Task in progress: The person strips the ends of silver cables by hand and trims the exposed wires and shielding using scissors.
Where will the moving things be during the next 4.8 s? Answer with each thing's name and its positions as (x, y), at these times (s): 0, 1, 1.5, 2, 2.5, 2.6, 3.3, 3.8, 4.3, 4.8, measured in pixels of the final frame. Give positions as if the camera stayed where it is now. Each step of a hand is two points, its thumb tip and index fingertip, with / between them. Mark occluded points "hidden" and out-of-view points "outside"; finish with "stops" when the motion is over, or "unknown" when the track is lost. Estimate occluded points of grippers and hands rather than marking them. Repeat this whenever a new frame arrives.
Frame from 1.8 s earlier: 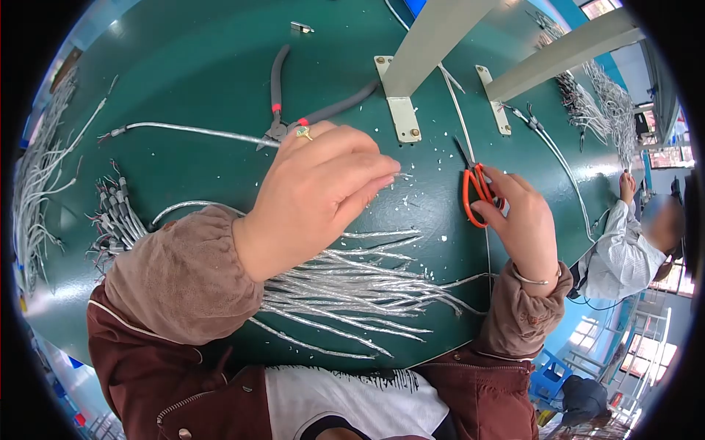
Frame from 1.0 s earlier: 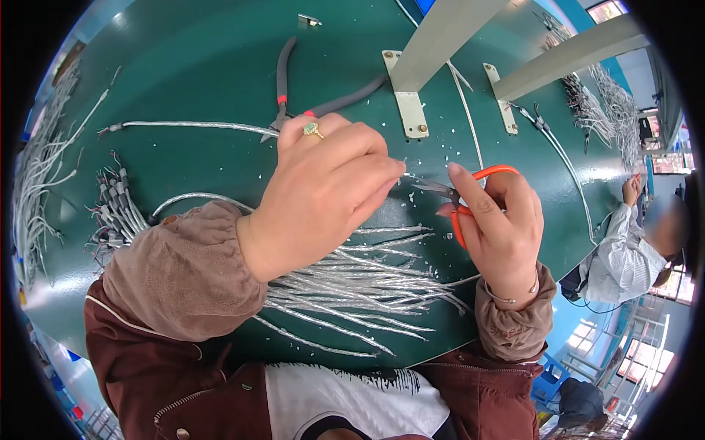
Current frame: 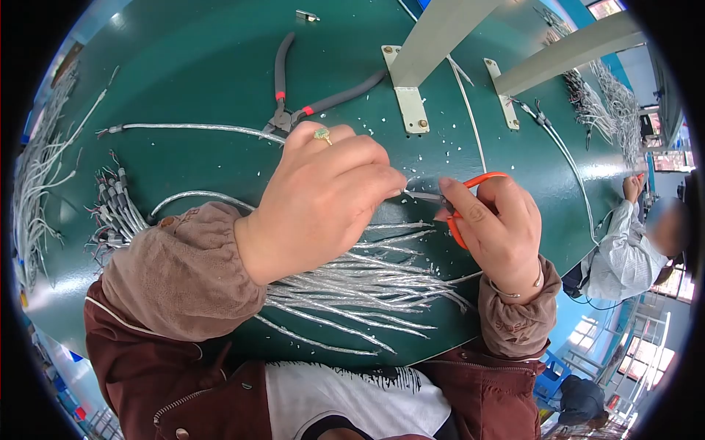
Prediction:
orange-handled scissors: (452, 205) (447, 216) (444, 214) (442, 215) (430, 227) (446, 224) (450, 212) stops
silver cable: (253, 132) (250, 163) (251, 169) (252, 176) (255, 172) (254, 171) (259, 175) (260, 179) stops
left hand: (373, 193)/(395, 184) (391, 179)/(391, 161) (396, 186)/(389, 175) (393, 192)/(386, 179) (387, 198)/(380, 191) (388, 196)/(379, 187) (399, 181)/(401, 167) (399, 168)/(407, 165) (401, 178)/(409, 175) (404, 186)/(407, 179)
right hand: (451, 215)/(449, 183) (428, 223)/(441, 185) (425, 221)/(439, 180) (424, 221)/(438, 185) (411, 233)/(424, 196) (419, 230)/(434, 190) (428, 218)/(442, 182) (427, 220)/(441, 184) (434, 211)/(448, 178) (440, 209)/(450, 179)

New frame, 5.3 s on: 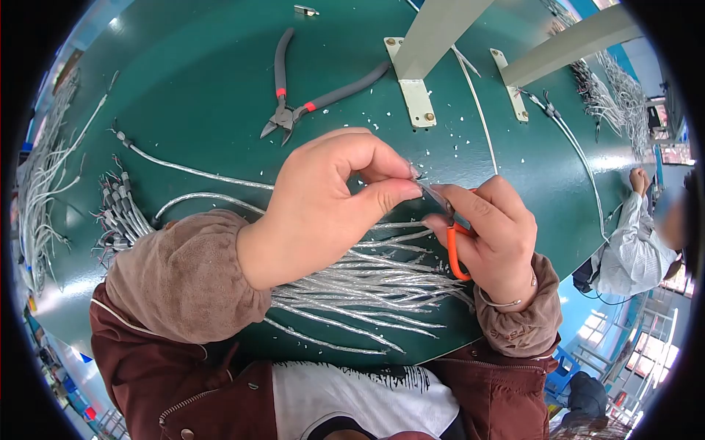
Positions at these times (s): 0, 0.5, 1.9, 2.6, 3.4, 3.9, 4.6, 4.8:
orange-handled scissors: (453, 220) (449, 216) (461, 194) (442, 195) (450, 186) stops
silver cable: (259, 185) (259, 189) (255, 185) (264, 181) (285, 183) (302, 188) (266, 197) (260, 195)
left hand: (402, 193)/(398, 179) (402, 193)/(396, 185) (400, 180)/(398, 173) (405, 200)/(405, 185) (406, 215)/(412, 204) (409, 223)/(411, 208) (411, 212)/(419, 202) (411, 206)/(418, 197)
right hand: (433, 222)/(441, 192) (435, 215)/(442, 190) (447, 199)/(454, 161) (446, 210)/(447, 179) (445, 221)/(459, 213) (439, 222)/(456, 221) (443, 209)/(452, 192) (448, 209)/(457, 202)

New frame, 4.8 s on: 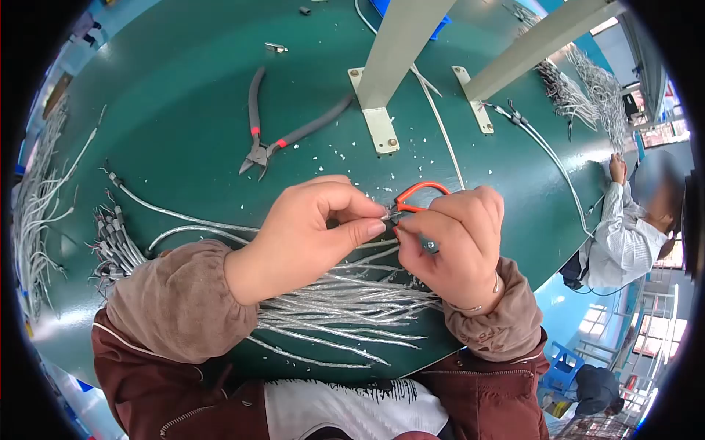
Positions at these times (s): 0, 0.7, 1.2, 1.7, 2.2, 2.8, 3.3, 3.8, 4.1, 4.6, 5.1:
orange-handled scissors: (410, 203) (410, 203) (410, 203) (408, 216) (415, 209) (422, 212) (420, 213) (419, 223) (419, 227) (424, 236) (426, 223)
silver cable: (239, 228) (245, 226) (244, 236) (237, 236) (231, 234) (230, 237) (232, 238) (233, 238) (233, 238) (201, 234) (225, 238)
left hand: (374, 228)/(381, 220) (371, 237)/(379, 225) (382, 245)/(384, 237) (373, 222)/(379, 220) (363, 198)/(364, 192) (365, 199)/(366, 195) (368, 203)/(369, 199) (369, 209)/(367, 204) (371, 214)/(373, 211) (373, 220)/(384, 222) (371, 212)/(373, 211)
right hand: (410, 228)/(414, 221) (404, 228)/(405, 227) (408, 238)/(408, 241) (415, 229)/(414, 192) (437, 218)/(419, 188) (413, 222)/(412, 181) (413, 219)/(408, 182) (408, 228)/(405, 193) (400, 238)/(398, 200) (403, 242)/(397, 210) (415, 222)/(412, 191)

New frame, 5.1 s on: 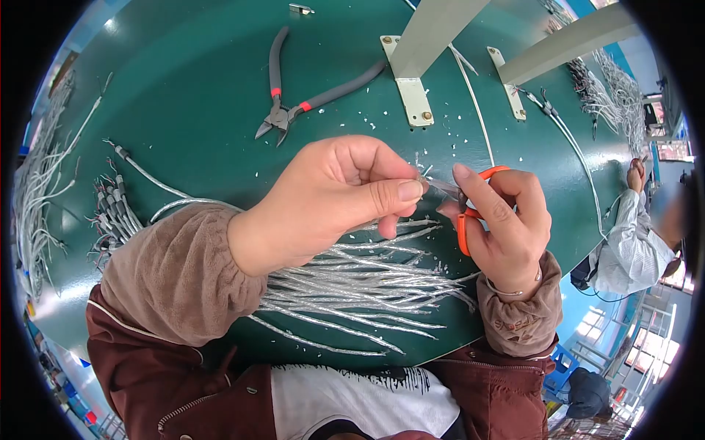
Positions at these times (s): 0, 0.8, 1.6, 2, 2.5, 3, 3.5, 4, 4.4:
orange-handled scissors: (464, 206) (459, 205) (435, 184) stops
silver cable: (238, 209) (243, 212) (248, 211) (263, 199) (267, 189) (257, 184) (478, 185) (500, 186) (604, 182)
left hand: (414, 188)/(414, 187) (412, 191)/(410, 189) (401, 182)/(407, 174) (410, 210)/(417, 201) (411, 214)/(419, 206) (406, 219)/(416, 202) (394, 193)/(409, 171) (393, 210)/(409, 189) (393, 206)/(405, 188)
right hand: (450, 203)/(456, 170) (454, 205)/(454, 173) (448, 199)/(446, 165) (443, 214)/(446, 199) (445, 208)/(444, 190) (439, 215)/(440, 185) (634, 197)/(633, 178) (591, 188)/(573, 166) (618, 194)/(611, 189)

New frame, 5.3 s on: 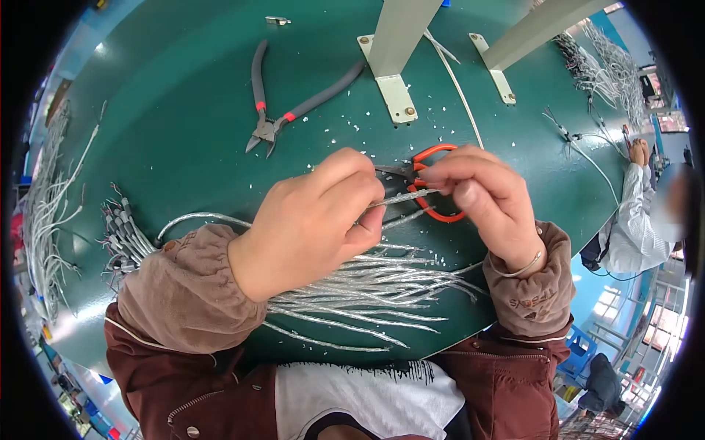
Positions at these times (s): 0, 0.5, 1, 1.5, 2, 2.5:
silver cable: (245, 224) (283, 238) (282, 176) (284, 183) (277, 150) (263, 146)
left hand: (370, 210)/(374, 197) (284, 261)/(287, 243) (279, 210)/(279, 199) (259, 229)/(256, 221) (171, 236)/(176, 228) (100, 221)/(93, 190)
right hand: (434, 197)/(432, 184) (422, 226)/(429, 216) (425, 222)/(426, 193) (491, 165)/(483, 160) (562, 158)/(540, 151) (565, 174)/(549, 166)

